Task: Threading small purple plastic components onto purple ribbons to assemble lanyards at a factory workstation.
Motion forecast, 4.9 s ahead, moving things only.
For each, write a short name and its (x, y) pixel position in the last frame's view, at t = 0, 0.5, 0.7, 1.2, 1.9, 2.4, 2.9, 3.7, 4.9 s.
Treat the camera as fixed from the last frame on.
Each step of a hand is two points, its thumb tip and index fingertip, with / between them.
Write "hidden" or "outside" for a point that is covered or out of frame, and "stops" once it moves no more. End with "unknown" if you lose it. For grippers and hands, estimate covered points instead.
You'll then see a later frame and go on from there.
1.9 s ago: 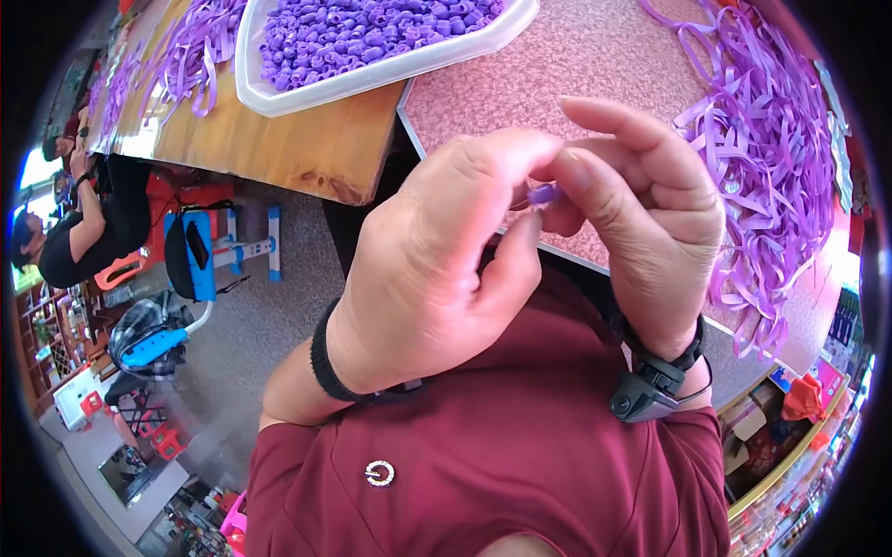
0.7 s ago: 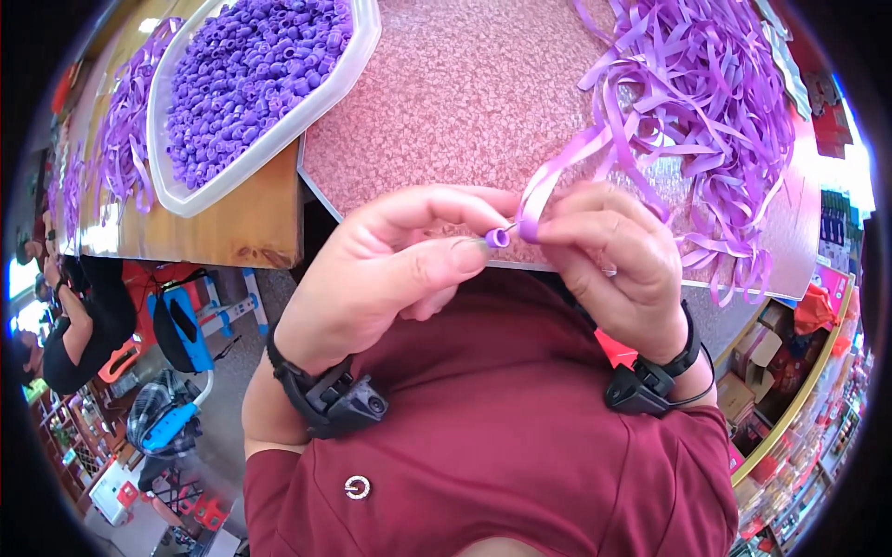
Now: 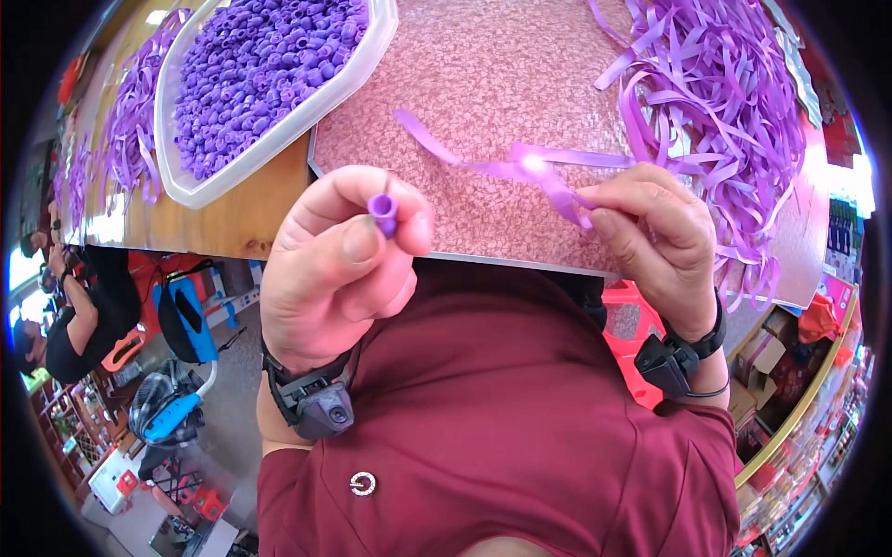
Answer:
purple ribbon: (537, 167) (478, 202) (438, 145) (441, 274) (450, 304) (481, 224) (416, 230) (470, 273) (352, 238)
thin metal threading needle: (386, 188) (370, 210) (343, 231) (338, 254) (390, 237) (394, 234) (399, 232) (385, 289) (243, 303)
purple plastic bead: (382, 209) (367, 226) (340, 247) (333, 267) (379, 253) (383, 246) (388, 241) (435, 279) hidden
left hand: (345, 236)/(391, 193) (345, 245)/(370, 214) (322, 262)/(342, 234) (310, 281)/(333, 252) (354, 279)/(381, 203) (367, 268)/(390, 198) (375, 258)/(383, 204) (394, 306)/(362, 310) (237, 318)/(249, 288)
right hand: (597, 218)/(592, 199) (490, 167)/(491, 132) (439, 147)/(442, 124) (391, 159)/(391, 163) (417, 240)/(410, 222) (441, 228)/(433, 207) (437, 235)/(422, 232) (409, 310)/(388, 282) (646, 75)/(619, 54)

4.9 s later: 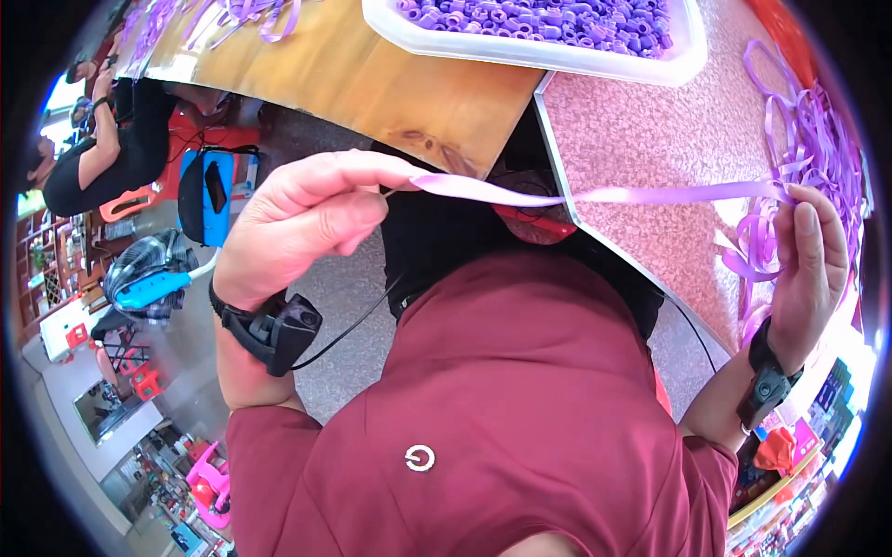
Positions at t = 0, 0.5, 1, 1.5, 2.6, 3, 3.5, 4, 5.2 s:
purple ribbon: (599, 195) (594, 247) (593, 259) (614, 218) (714, 173) (493, 131) (535, 130) (521, 186) (530, 190)
thin metal threading needle: (390, 191) (555, 249) (582, 329) hidden hidden (198, 62) (247, 88) (315, 129) (359, 110)
purple plastic bead: hidden (646, 260) hidden hidden (673, 154) (348, 103) (508, 170) (480, 170) (603, 222)
purple plastic clasp socket: hidden hidden hidden (650, 217) (531, 78) (316, 94) (478, 155) (447, 168) (439, 157)
purple plastic clasp plug: hidden hidden hidden (636, 217) (499, 69) (290, 90) (439, 143) (424, 167) (417, 152)
left hand: (370, 205)/(408, 178) (525, 251)/(533, 235) (537, 321)/(561, 317) (598, 238)/(599, 232) (329, 60)/(354, 115) (215, 83)/(236, 111) (330, 103)/(352, 156) (322, 169)/(372, 181) (407, 157)/(430, 136)
right hand: (805, 208)/(795, 183) (587, 267)/(589, 209) (609, 234)/(600, 209) (673, 226)/(661, 136) (825, 239)/(814, 224) (855, 238)/(857, 227) (670, 228)/(683, 133) (538, 219)/(504, 205) (650, 268)/(604, 176)

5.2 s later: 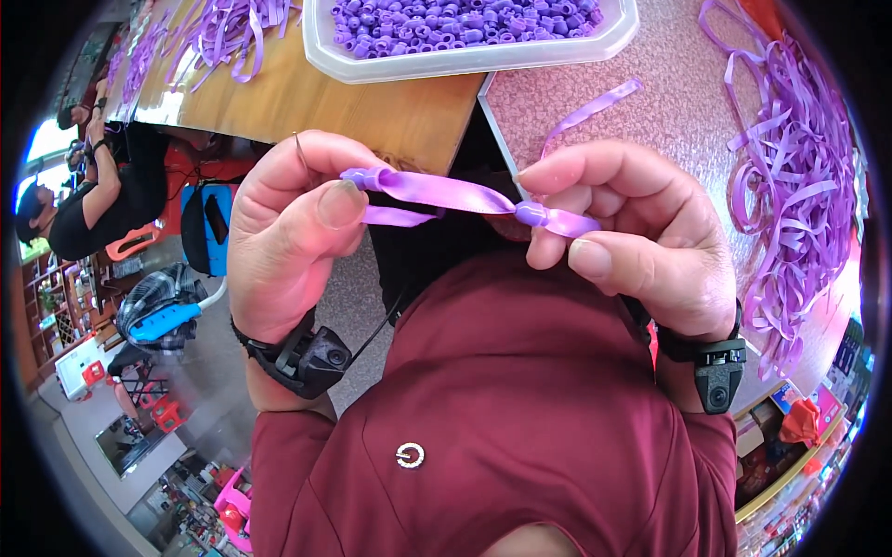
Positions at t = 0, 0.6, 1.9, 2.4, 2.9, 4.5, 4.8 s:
purple ribbon: (453, 195) (461, 212) (519, 218) (545, 219) (552, 216) (617, 187) (710, 171)
thin metal threading needle: (300, 150) (316, 149) (361, 158) (410, 187) (397, 177) (380, 174) (418, 145)
purple plastic bead: (531, 213) (541, 222) (586, 217) (610, 222) (609, 226) hidden hidden
purple plastic clasp socket: (374, 178) (390, 199) (452, 218) (483, 220) (480, 202) (445, 190) (357, 157)
purple plastic clasp plug: (354, 177) (366, 192) (423, 216) (457, 217) (457, 199) (414, 188) (329, 161)
left hand: (342, 184)/(367, 160) (358, 199)/(379, 174) (371, 180)/(433, 191) (481, 248)/(485, 193) (478, 215)/(493, 178) (437, 209)/(446, 180) (351, 168)/(362, 144)
right hand: (584, 252)/(532, 168) (584, 250)/(542, 188) (587, 243)/(572, 207) (617, 249)/(600, 210) (618, 272)/(610, 210) (794, 188)/(782, 179) unknown

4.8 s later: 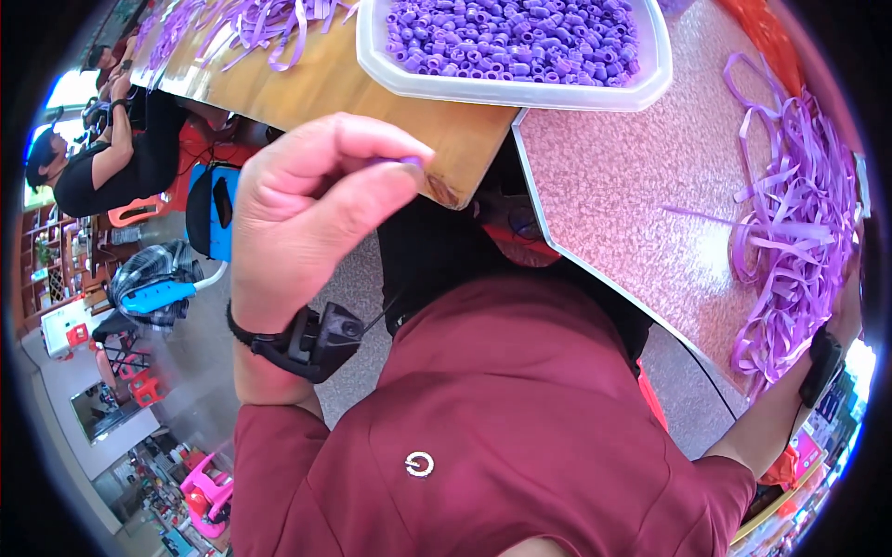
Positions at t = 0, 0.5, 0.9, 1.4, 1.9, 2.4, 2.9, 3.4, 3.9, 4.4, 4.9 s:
purple ribbon: (718, 219) (742, 280) (775, 220) (743, 231) (705, 291) (707, 296) (697, 290) (697, 287) (692, 289) (699, 292) (704, 294)
thin metal threading needle: (470, 163) (535, 135) outside (617, 97) (710, 262) (715, 251) (720, 240) (724, 230) (703, 233) (703, 245) (704, 240)
purple plastic bead: hidden hidden (809, 252) (778, 260) (730, 290) (742, 286) (735, 283) (732, 280) (725, 275) (727, 272) (730, 267)
purple plastic clasp socket: (410, 163) (566, 167) (615, 150) (672, 131) (720, 254) (731, 248) (724, 245) hidden hidden hidden hidden
purple plastic clasp plug: (382, 162) (538, 159) (594, 182) (655, 214) (701, 244) (638, 94) hidden hidden hidden hidden hidden
left hand: (402, 172)/(417, 151) (534, 181)/(561, 154) outside (633, 125)/(660, 104) (691, 247)/(726, 235) (636, 104)/(659, 83) (673, 165)/(687, 130) (721, 239)/(739, 220) (699, 242)/(728, 220) (693, 232)/(728, 223) (692, 221)/(726, 219)

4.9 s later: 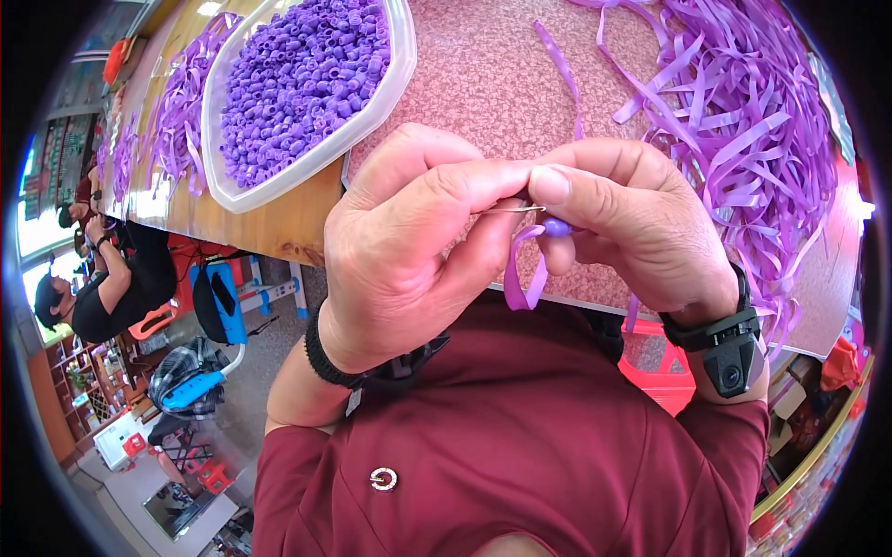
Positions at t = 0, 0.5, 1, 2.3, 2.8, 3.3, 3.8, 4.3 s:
purple ribbon: (520, 278) (517, 276) (462, 227) (430, 188) (399, 215) (415, 256) (421, 309) (409, 302)
thin metal threading needle: (513, 210) (500, 201) hidden (212, 262) (273, 211) (359, 241) (370, 251) (389, 258)
purple plastic bead: (556, 227) (555, 225) (504, 217) (344, 228) hidden hidden hidden hidden
purple plastic clasp socket: hidden hidden (535, 167) hidden hidden (406, 180) (405, 236) (402, 252)
left hand: (500, 193)/(522, 174) (500, 193)/(515, 160) (410, 240)/(426, 232) (235, 268)/(254, 259) (306, 239)/(324, 221) (363, 260)/(372, 226) (341, 264)/(335, 255) (360, 265)/(357, 258)
right hand: (538, 175)/(509, 198) (538, 176)/(515, 193) (549, 169)/(529, 169) (757, 66)/(744, 51) (813, 82)/(807, 70) (409, 163)/(392, 179) (399, 214)/(402, 230) (399, 246)/(401, 243)

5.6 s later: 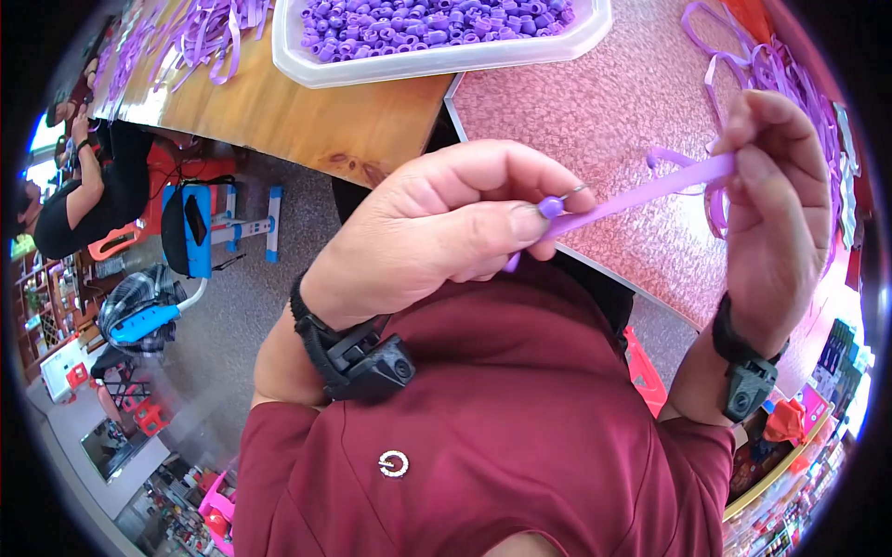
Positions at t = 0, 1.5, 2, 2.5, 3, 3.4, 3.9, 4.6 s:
purple ribbon: (641, 194) (559, 206) (566, 210) (625, 224) (626, 219) (622, 245) (616, 253) (582, 260)
thin metal threading needle: (573, 191) (535, 208) (546, 226) (542, 221) (539, 214) (541, 201) (548, 208) (509, 251)
purple plastic clasp socket: (551, 207) (509, 217) (525, 229) (524, 224) (522, 217) (525, 203) (528, 212) (542, 255)
left hand: (533, 209)/(568, 190) (468, 230)/(523, 208) (495, 237)/(543, 202) (500, 236)/(548, 202) (499, 230)/(543, 199) (513, 217)/(544, 183) (507, 230)/(494, 217) (502, 266)/(484, 262)
right hand: (763, 161)/(750, 89) (574, 211)/(569, 190) (579, 218)/(574, 196) (571, 226)/(571, 206) (569, 222)/(574, 200) (565, 222)/(571, 201) (555, 232)/(564, 210) (527, 283)/(523, 240)

